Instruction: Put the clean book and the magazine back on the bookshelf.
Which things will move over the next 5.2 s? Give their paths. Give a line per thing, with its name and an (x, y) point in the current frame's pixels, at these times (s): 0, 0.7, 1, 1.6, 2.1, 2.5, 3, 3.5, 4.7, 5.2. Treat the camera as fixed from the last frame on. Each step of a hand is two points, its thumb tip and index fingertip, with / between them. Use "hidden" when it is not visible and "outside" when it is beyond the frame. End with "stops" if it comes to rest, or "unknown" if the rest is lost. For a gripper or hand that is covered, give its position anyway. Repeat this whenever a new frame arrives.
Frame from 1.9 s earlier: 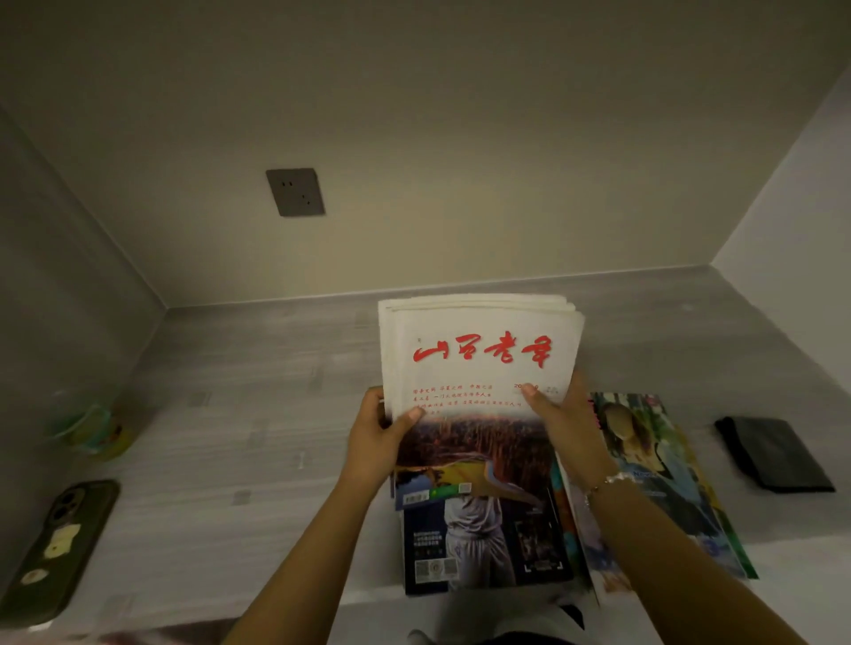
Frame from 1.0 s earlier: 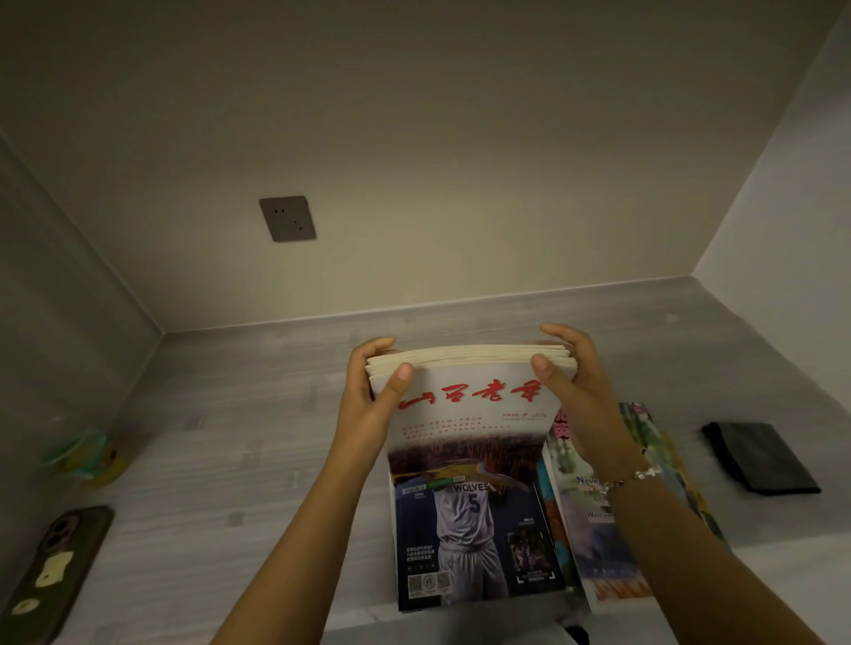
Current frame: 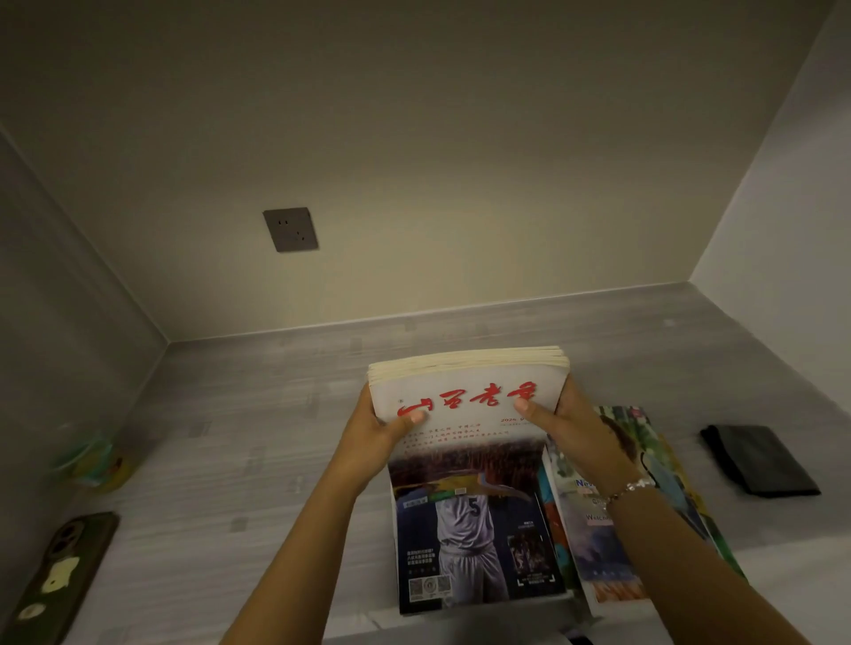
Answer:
stack of white magazines with red title: (468, 423) (481, 302) (503, 137) outside outside outside outside outside outside outside
left hand: (422, 407)/(404, 377) (390, 268)/(376, 241) (365, 58)/(356, 38) outside outside outside outside outside outside outside
right hand: (513, 399)/(522, 367) (554, 271)/(564, 229) (611, 145)/(611, 98) outside outside outside outside outside outside outside

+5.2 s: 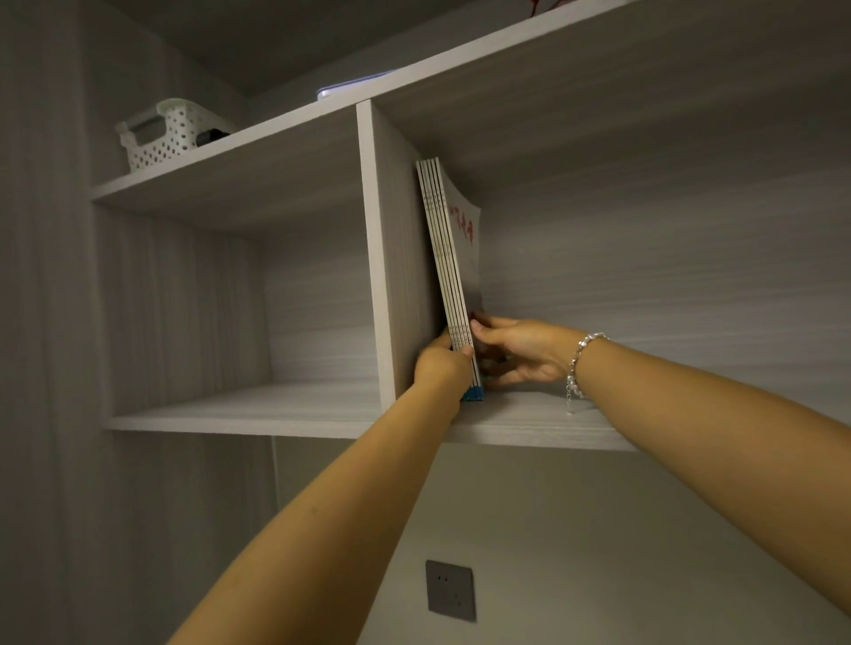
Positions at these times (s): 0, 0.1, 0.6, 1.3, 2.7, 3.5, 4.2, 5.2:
left hand: (468, 348)/(465, 328) (467, 349)/(464, 330) (461, 348)/(462, 335) (466, 395)/(469, 375) outside outside outside outside
right hand: (469, 329)/(462, 323) (467, 331)/(463, 326) (463, 333)/(465, 324) (516, 373)/(510, 349) outside outside outside outside

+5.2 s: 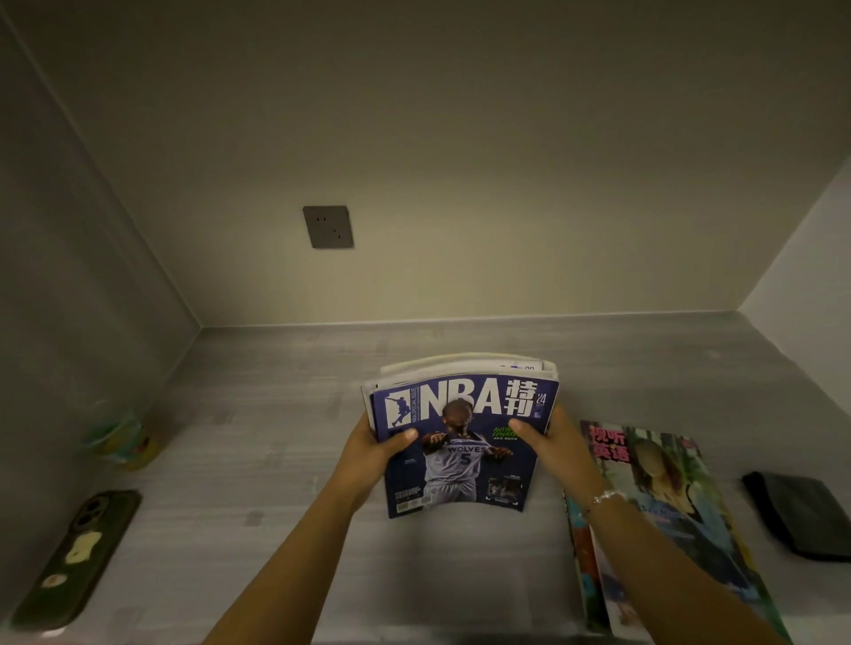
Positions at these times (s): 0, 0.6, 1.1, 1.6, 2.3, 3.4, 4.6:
stack of blue NBA magazines: (459, 442) (456, 441) (456, 440) (455, 443) (454, 443) (509, 150) outside
left hand: (414, 431)/(404, 406) (421, 404)/(399, 375) (418, 408)/(392, 375) (418, 403)/(393, 375) (409, 450)/(397, 417) (358, 53)/outside outside
right hand: (507, 418)/(520, 392) (499, 399)/(510, 378) (494, 411)/(501, 381) (492, 420)/(496, 393) (497, 440)/(499, 420) (664, 91)/(649, 49) outside

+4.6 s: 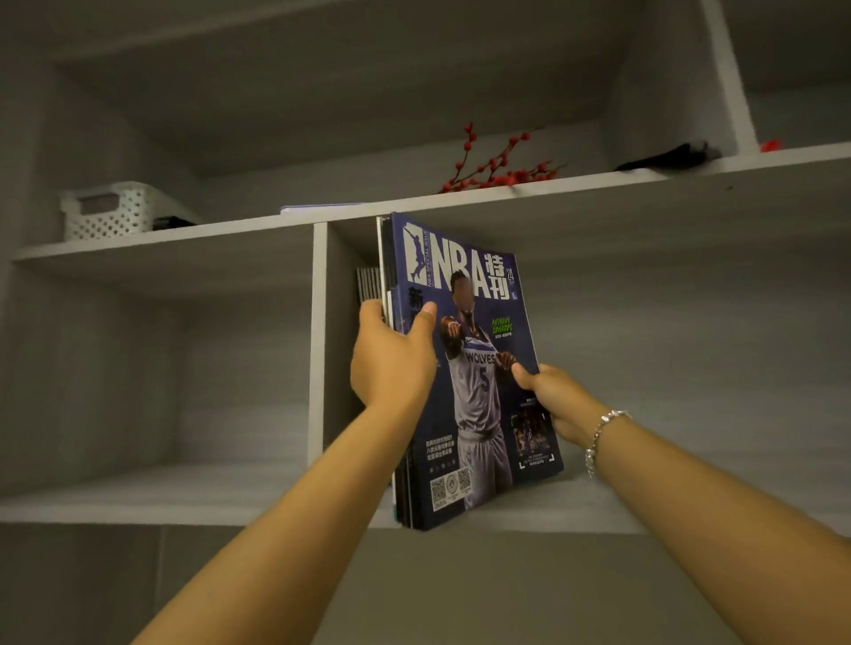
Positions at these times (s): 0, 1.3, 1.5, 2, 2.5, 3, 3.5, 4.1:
stack of blue NBA magazines: (465, 372) (411, 371) stops
left hand: (427, 296)/(401, 307) (421, 361)/(370, 327) (417, 371)/(375, 341) (416, 373)/(384, 353) (428, 374)/(374, 338) (421, 450)/(386, 370) (419, 453)/(385, 364) (412, 349)/(377, 301)
right hand: (507, 366)/(504, 372) (438, 401)/(419, 423) (435, 406)/(427, 427) (438, 395)/(408, 429) (445, 392)/(426, 432) (422, 464)/(414, 456) (415, 481)/(423, 465) (418, 476)/(410, 440)

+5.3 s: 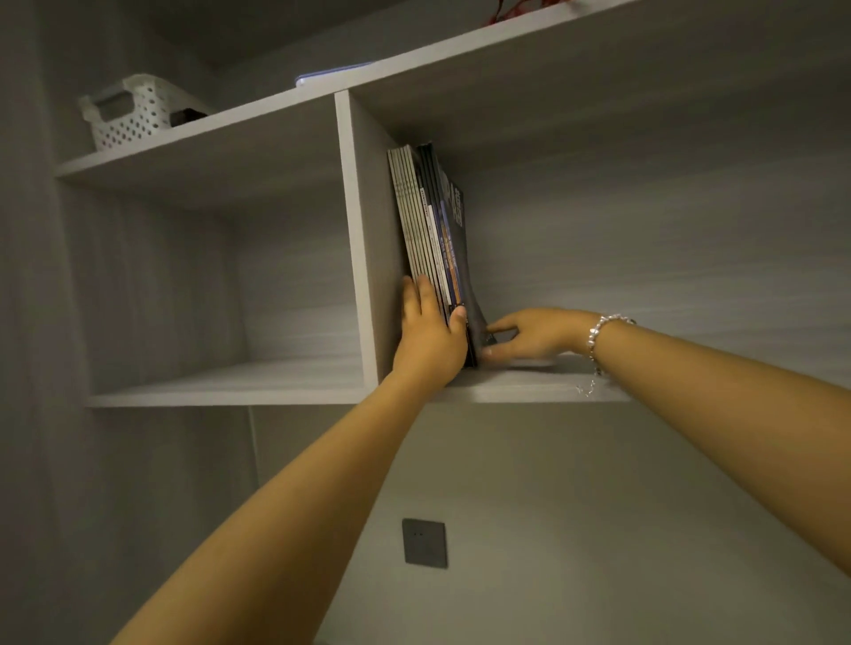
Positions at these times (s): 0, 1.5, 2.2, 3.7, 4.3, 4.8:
stack of blue NBA magazines: (452, 259) hidden hidden hidden hidden (487, 183)
left hand: (460, 305)/(421, 273) outside outside outside outside outside
right hand: (476, 350)/(480, 333) outside outside outside outside outside

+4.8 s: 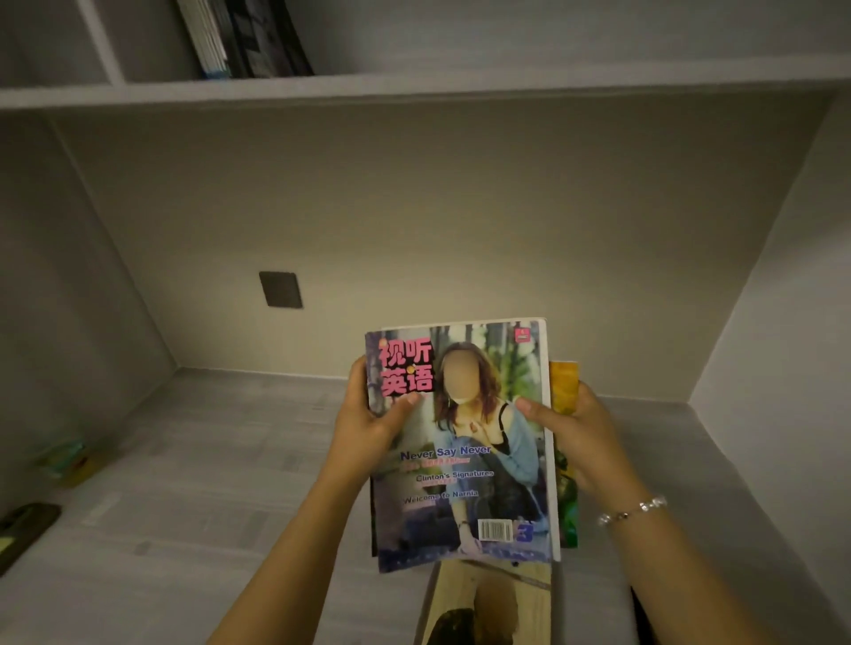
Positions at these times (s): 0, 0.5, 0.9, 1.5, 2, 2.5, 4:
magazines with woman on cover and pink title: (461, 444) (354, 301) (283, 61) outside outside outside outside
yellow and teal picture book: (564, 452) (465, 290) (394, 29) outside outside outside outside
left hand: (414, 390)/(393, 355) (279, 226)/(245, 197) outside outside outside outside outside
right hand: (513, 397)/(520, 379) (443, 197)/(440, 214) outside outside outside outside outside

